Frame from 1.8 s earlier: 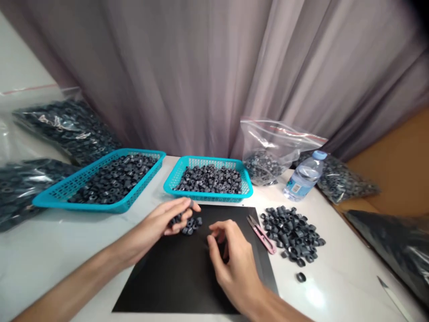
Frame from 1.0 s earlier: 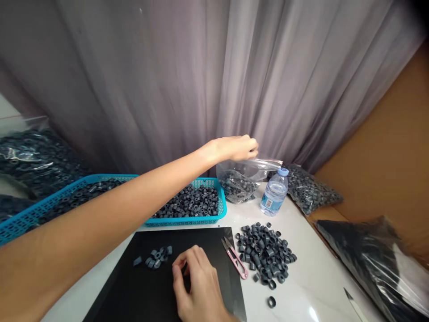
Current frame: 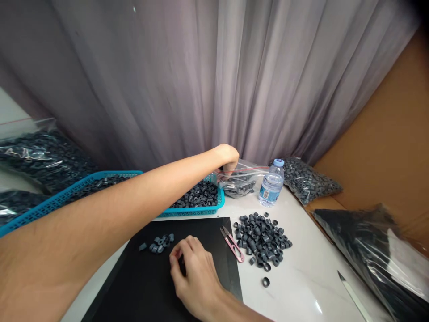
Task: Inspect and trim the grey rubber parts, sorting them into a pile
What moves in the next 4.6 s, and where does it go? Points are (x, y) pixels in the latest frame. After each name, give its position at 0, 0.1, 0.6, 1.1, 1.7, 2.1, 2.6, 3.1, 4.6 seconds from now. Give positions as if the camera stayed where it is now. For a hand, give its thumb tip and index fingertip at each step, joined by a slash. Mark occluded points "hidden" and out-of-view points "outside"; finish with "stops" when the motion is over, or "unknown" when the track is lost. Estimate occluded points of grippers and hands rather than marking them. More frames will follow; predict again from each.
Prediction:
small bunch of grey rubber parts: (159, 243) (159, 243) (159, 243) (159, 243) (159, 255) (160, 258) (156, 259) (156, 257) hidden
left hand: (242, 171)/(239, 168) (240, 172)/(238, 169) (238, 169)/(236, 166) (220, 154)/(221, 161) (156, 250)/(169, 243) (160, 252)/(169, 250) (154, 247)/(163, 242) (155, 249)/(170, 246) (164, 255)/(168, 255)
right hand: (177, 259)/(173, 260) (176, 259)/(172, 261) (176, 260)/(172, 262) (180, 261)/(176, 266) (171, 264)/(165, 242) (173, 259)/(169, 255) (176, 255)/(173, 252) (176, 263)/(167, 253) (164, 272)/(163, 269)

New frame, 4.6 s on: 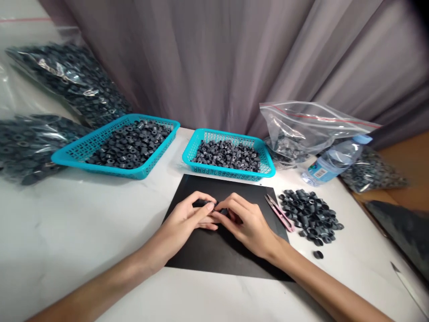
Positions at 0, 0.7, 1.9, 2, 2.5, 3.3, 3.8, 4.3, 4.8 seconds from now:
grey rubber ring: hidden hidden (228, 214) (227, 213) (228, 212) (227, 217) (214, 281) hidden hidden
left hand: (219, 201)/(216, 202) (229, 218)/(234, 216) (229, 216)/(227, 216) (228, 213)/(227, 215) (229, 215)/(231, 216) (232, 222)/(234, 214) (229, 218)/(235, 215) (202, 187)/(199, 193) (212, 195)/(221, 217)
right hand: (218, 216)/(214, 213) (286, 199)/(285, 197) (235, 222)/(233, 216) (235, 220)/(234, 215) (238, 222)/(232, 211) (237, 219)/(234, 209) (232, 222)/(226, 213) (214, 278)/(213, 276) (217, 219)/(210, 213)

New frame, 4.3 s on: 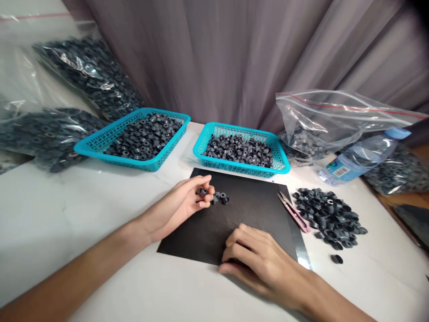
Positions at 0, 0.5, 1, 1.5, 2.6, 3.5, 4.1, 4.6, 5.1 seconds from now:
small bunch of grey rubber parts: (218, 197) (218, 197) (218, 197) (218, 197) (218, 197) (218, 197) (197, 197) (209, 209) (215, 213)
left hand: (211, 179)/(209, 185) (222, 188)/(231, 210) (209, 175)/(194, 190) (229, 206)/(223, 206) (224, 192)/(224, 209) (230, 200)/(227, 218) (208, 179)/(211, 192) (224, 190)/(226, 203) (227, 198)/(232, 208)
right hand: (223, 270)/(221, 268) (227, 212)/(220, 206) (227, 201)/(228, 200) (232, 203)/(231, 203) (234, 211)/(239, 202) (223, 229)/(213, 221) (227, 200)/(221, 198) (231, 202)/(229, 201) (233, 197)/(227, 198)

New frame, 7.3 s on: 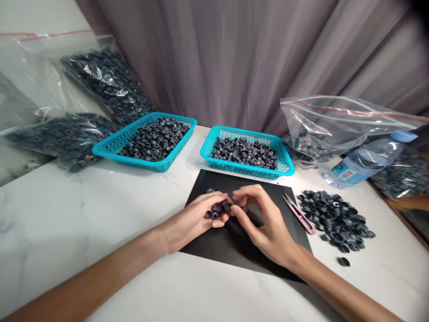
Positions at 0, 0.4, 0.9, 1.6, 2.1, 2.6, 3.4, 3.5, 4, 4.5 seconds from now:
small bunch of grey rubber parts: (218, 209) (215, 206) (192, 184) (209, 202) (209, 200) (215, 204) (222, 209) (222, 211) stops
left hand: (229, 197)/(233, 202) (223, 188)/(229, 200) (205, 170)/(196, 178) (221, 186)/(224, 196) (221, 178)/(222, 201) (227, 187)/(226, 206) (230, 191)/(232, 207) (231, 191)/(232, 208) (235, 192)/(228, 213) (233, 201)/(237, 210)
right hand: (238, 210)/(235, 197) (236, 202)/(227, 191) (220, 213)/(210, 199) (229, 220)/(219, 201) (227, 208)/(221, 207) (239, 205)/(238, 201) (232, 218)/(227, 212) (231, 219)/(225, 213) (230, 213)/(226, 217) (317, 192)/(319, 191)

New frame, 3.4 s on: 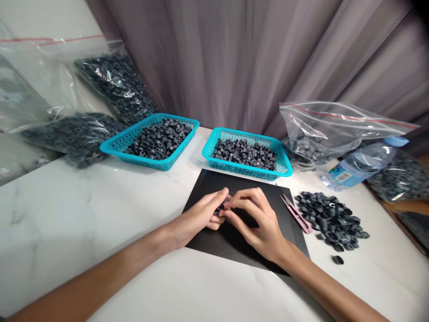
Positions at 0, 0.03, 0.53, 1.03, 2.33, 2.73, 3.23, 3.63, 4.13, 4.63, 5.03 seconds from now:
small bunch of grey rubber parts: (222, 206) (222, 207) (221, 208) (220, 209) (223, 210) (224, 213) (224, 217) stops
grey rubber ring: hidden hidden hidden hidden (254, 197) (251, 200) (241, 209) (236, 212) (236, 210) (235, 205) hidden
left hand: (230, 188)/(232, 204) (230, 189)/(231, 205) (235, 189)/(227, 209) (233, 198)/(236, 207) (234, 196)/(238, 206) (234, 196)/(242, 208) (238, 193)/(245, 217) (239, 193)/(245, 218) (234, 199)/(240, 215) (241, 205)/(243, 215) (240, 207)/(250, 210)
right hand: (231, 214)/(227, 208) (231, 215)/(225, 208) (230, 210)/(225, 213) (312, 191)/(315, 190) (259, 201)/(260, 202) (253, 207)/(252, 201) (245, 213)/(237, 208) (244, 214)/(241, 218) (245, 211)/(241, 215) (246, 208)/(241, 210) (254, 197)/(253, 191)

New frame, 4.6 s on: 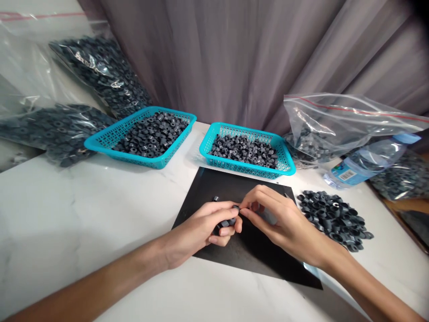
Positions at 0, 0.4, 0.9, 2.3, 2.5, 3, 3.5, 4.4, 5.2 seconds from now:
small bunch of grey rubber parts: (225, 222) (225, 222) (224, 220) (217, 205) (217, 203) (217, 205) (222, 207) (224, 204) (221, 202)
grey rubber ring: (215, 199) (215, 199) (215, 199) (234, 203) (236, 201) hidden hidden hidden (237, 204)
left hand: (242, 208)/(245, 220) (241, 210)/(252, 213) (235, 203)/(243, 216) (227, 191)/(227, 203) (233, 196)/(231, 208) (235, 201)/(232, 213) (234, 204)/(235, 214) (235, 207)/(232, 214) (234, 200)/(232, 209)
right hand: (247, 211)/(242, 213) (257, 200)/(255, 193) (244, 213)/(237, 206) (242, 207)/(236, 204) (240, 208)/(238, 200) (239, 210)/(233, 205) (237, 211)/(238, 212) (237, 206)/(236, 212) (238, 207)/(235, 205)

